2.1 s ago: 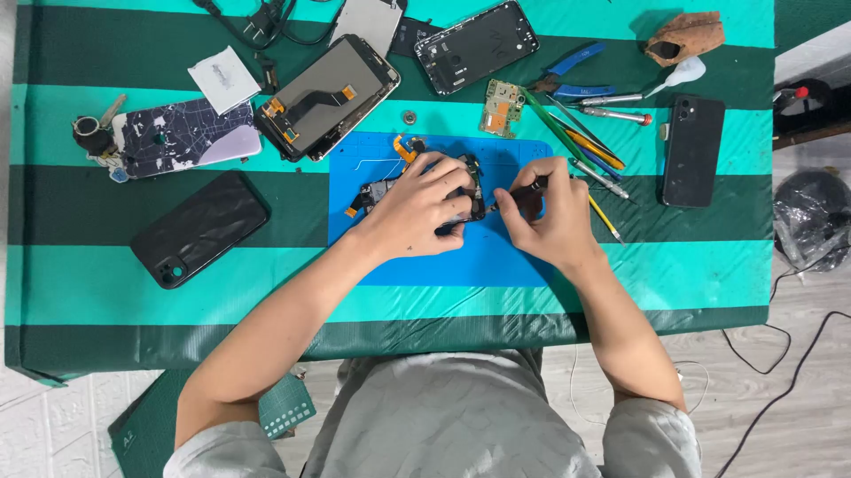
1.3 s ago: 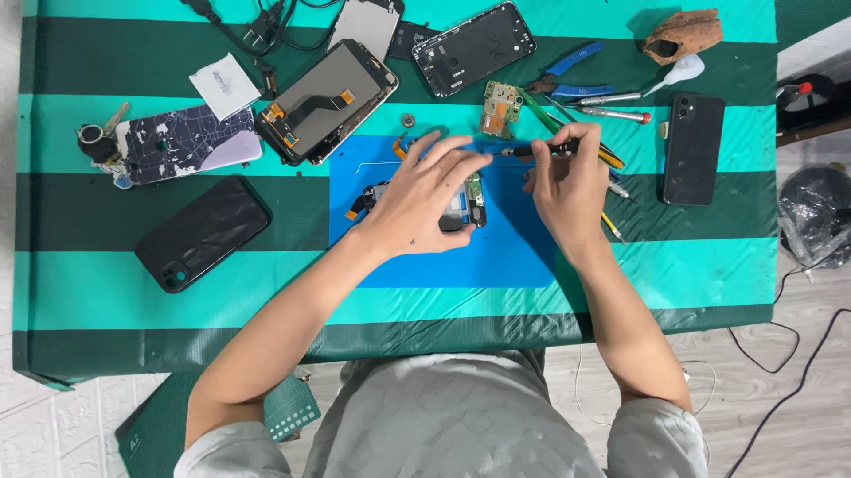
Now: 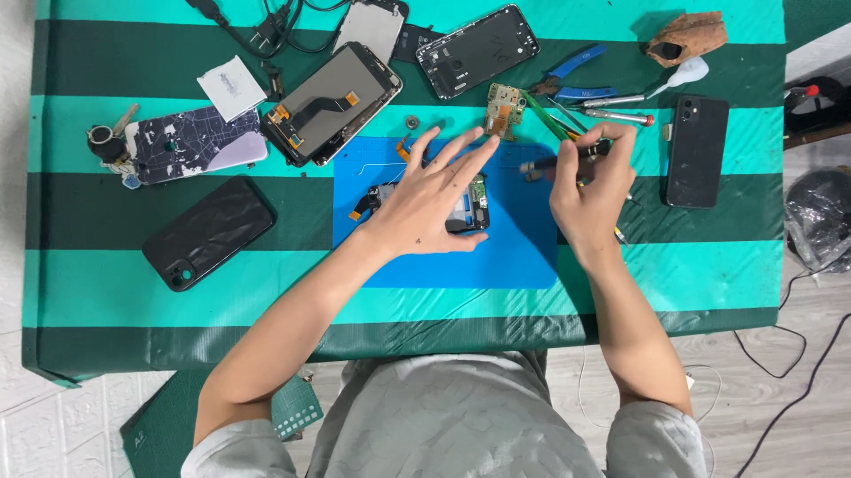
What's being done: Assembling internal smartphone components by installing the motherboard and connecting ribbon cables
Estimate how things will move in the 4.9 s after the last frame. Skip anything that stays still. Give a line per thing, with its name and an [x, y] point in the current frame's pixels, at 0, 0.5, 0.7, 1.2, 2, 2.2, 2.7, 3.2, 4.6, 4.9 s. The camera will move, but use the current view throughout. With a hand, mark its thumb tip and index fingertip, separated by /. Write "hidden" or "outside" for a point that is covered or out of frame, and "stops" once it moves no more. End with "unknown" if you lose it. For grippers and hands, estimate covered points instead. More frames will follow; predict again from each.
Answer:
black precision screwdriver: [565, 158] [539, 186] [539, 184] [532, 180] [535, 171] [544, 168] [552, 164] [539, 172] [535, 175] [534, 177]
small green circuit board: [480, 193] hidden hidden hidden hidden [479, 208] [492, 207] [504, 206] stops
left hand: [485, 236]/[502, 142] [478, 228]/[483, 194] [480, 228]/[483, 195] [480, 227]/[483, 196] [483, 211]/[485, 193] [488, 220]/[498, 192] [502, 229]/[512, 211] [483, 225]/[477, 196] [479, 226]/[470, 204] [478, 225]/[468, 206]
right hand: [572, 143]/[586, 139] [539, 171]/[528, 164] [536, 170]/[525, 164] [535, 160]/[529, 156] [540, 151]/[540, 149] [553, 145]/[554, 143] [561, 139]/[563, 134] [537, 153]/[539, 148] [533, 158]/[532, 151] [530, 159]/[529, 152]

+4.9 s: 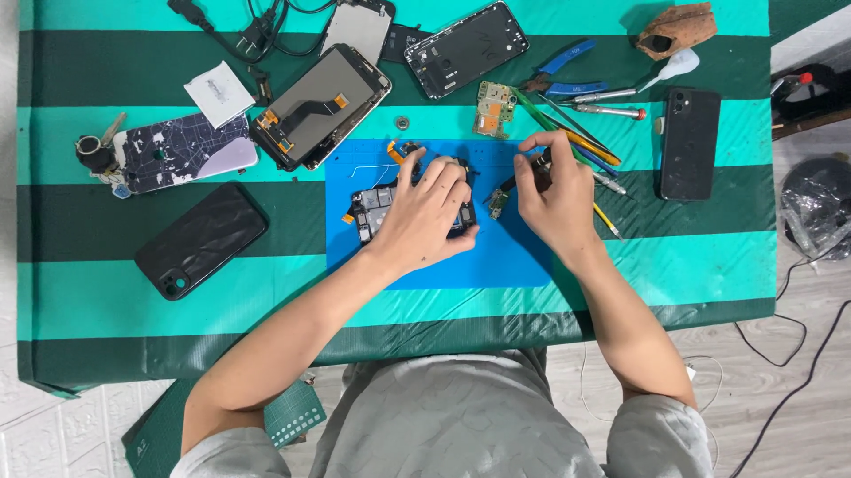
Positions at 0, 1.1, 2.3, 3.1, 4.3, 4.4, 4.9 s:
black precision screwdriver: [525, 174] [521, 176] [513, 184] [511, 185] [545, 159] [545, 163] [577, 172]
small black speaker module: hidden hidden [459, 224] [459, 224] [482, 188] [485, 189] [486, 194]
left hand: [472, 224]/[461, 205] [465, 226]/[475, 202] [452, 245]/[480, 191] [451, 239]/[483, 191] [473, 203]/[496, 194] [472, 202]/[499, 190] [448, 241]/[470, 158]
right hand: [521, 156]/[520, 150] [517, 157]/[516, 152] [511, 163]/[508, 155] [507, 168]/[505, 157] [553, 139]/[555, 129] [553, 141]/[556, 126] [577, 159]/[578, 117]

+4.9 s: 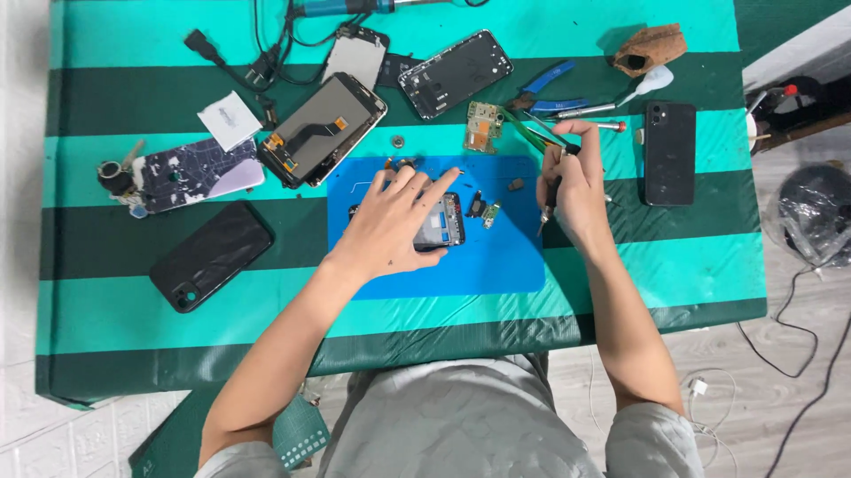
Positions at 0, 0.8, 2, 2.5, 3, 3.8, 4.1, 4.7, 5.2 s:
phone chassis with exposed metal midframe: [410, 223] [427, 244] [437, 247] [436, 247] [443, 245] stops
black precision screwdriver: [558, 179] [569, 143] [563, 140] [558, 142] stops
left hand: [442, 249]/[458, 170] [446, 279]/[484, 207] [464, 319]/[460, 210] [436, 305]/[462, 213] [433, 310]/[472, 223] [432, 312]/[468, 221] [432, 310]/[468, 223] [433, 312]/[468, 224] [448, 315]/[470, 224]
right hand: [558, 168]/[556, 130] [566, 150]/[553, 114] [575, 144]/[565, 127] [573, 144]/[565, 131] [548, 135]/[539, 133] [490, 151]/[485, 138] [488, 145]/[482, 138] [506, 129]/[478, 118] [492, 113]/[474, 106]

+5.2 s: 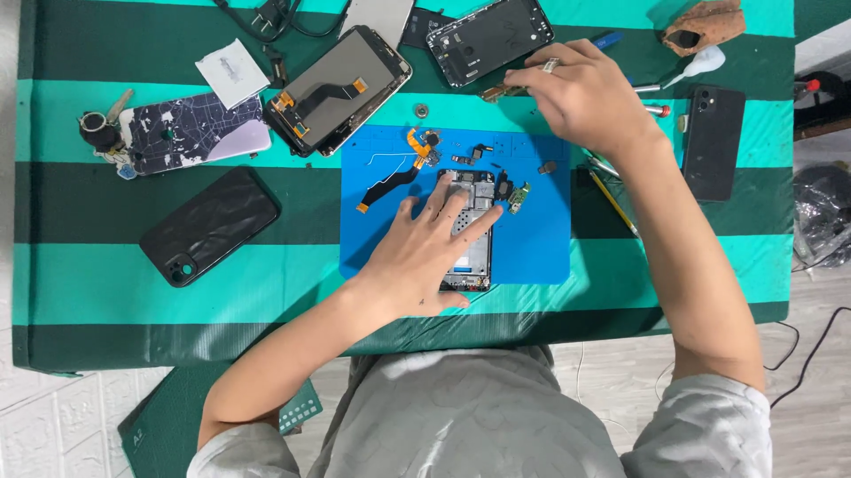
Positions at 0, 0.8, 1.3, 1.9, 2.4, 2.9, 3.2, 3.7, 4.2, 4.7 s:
motherboard with metal shields: [505, 92] [480, 174] [398, 123] [378, 121] [384, 126] [395, 131] [419, 136] [454, 167] [463, 181] [461, 184]
tiny camera module: [485, 149] [485, 149] [485, 149] hidden hidden [477, 151] [495, 151] [497, 174] [494, 173] [487, 178]
left hand: [465, 305]/[499, 210] [483, 190]/[478, 176] [387, 134]/[390, 117] [365, 133]/[367, 120] [372, 135]/[375, 125] [379, 144]/[383, 133] [420, 149]/[411, 143] [459, 178]/[467, 153] [473, 187]/[488, 165] [477, 182]/[490, 168]
right hand: [532, 86]/[512, 76] [515, 165]/[508, 119] [523, 158]/[519, 160] [487, 154]/[467, 152] [475, 151]/[477, 157] [482, 156]/[468, 153] [498, 158]/[496, 135] [498, 184]/[508, 165] [496, 181]/[517, 147] [492, 183]/[523, 143]

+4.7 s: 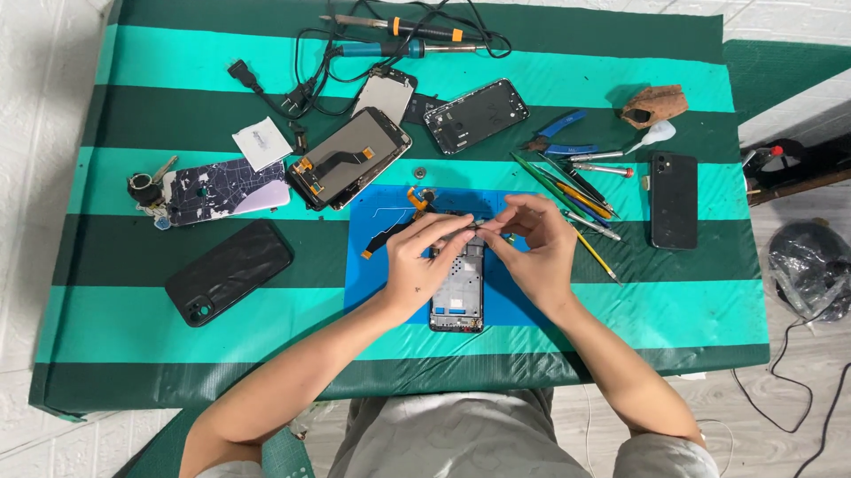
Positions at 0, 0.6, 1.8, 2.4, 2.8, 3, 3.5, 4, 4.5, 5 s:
left hand: [467, 228]/[477, 215] [468, 230]/[475, 219] [466, 230]/[471, 221] [469, 231]/[477, 225] [465, 229]/[475, 224] [464, 227]/[473, 223] [466, 228]/[471, 224] [467, 231]/[475, 227] [472, 234]/[479, 233] [470, 233]/[472, 226]
right hand: [480, 230]/[505, 197] [480, 227]/[504, 204] [474, 232]/[496, 209] [477, 231]/[498, 212] [475, 232]/[496, 213] [476, 232]/[496, 215] [475, 231]/[495, 213] [476, 237]/[495, 215] [472, 241]/[488, 222] [479, 236]/[489, 227]

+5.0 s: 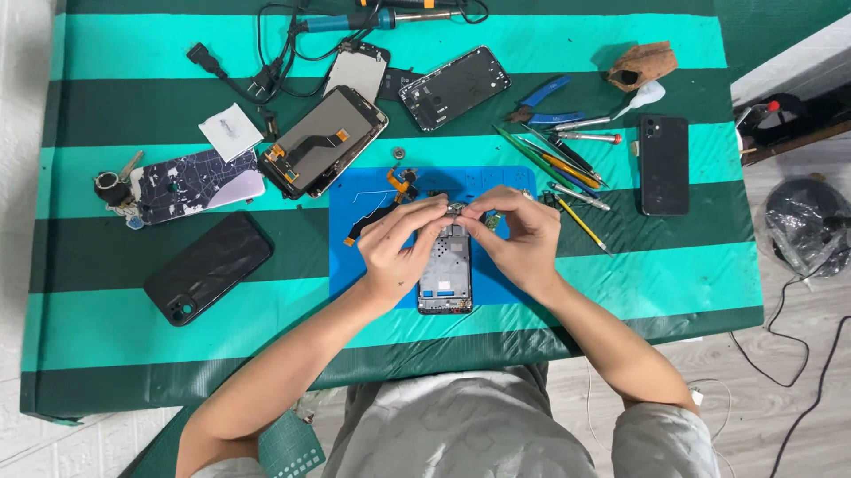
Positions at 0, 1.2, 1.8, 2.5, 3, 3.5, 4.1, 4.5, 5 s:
motherboard with metal shields: [437, 215] [441, 216] [441, 215] [439, 217] [440, 217] [454, 222] [439, 234] [446, 229] [449, 225]
left hand: [448, 213]/[449, 206] [451, 214]/[456, 208] [451, 215]/[453, 207] [444, 214]/[450, 209] [448, 212]/[454, 210] [462, 219]/[462, 225] [436, 239]/[424, 226] [442, 234]/[428, 223] [449, 231]/[435, 219]
right hand: [459, 216]/[469, 206] [459, 216]/[476, 192] [459, 216]/[474, 198] [456, 215]/[469, 202] [455, 215]/[467, 204] [469, 219]/[476, 213] [469, 238]/[471, 224] [482, 233]/[485, 219] [482, 226]/[487, 211]

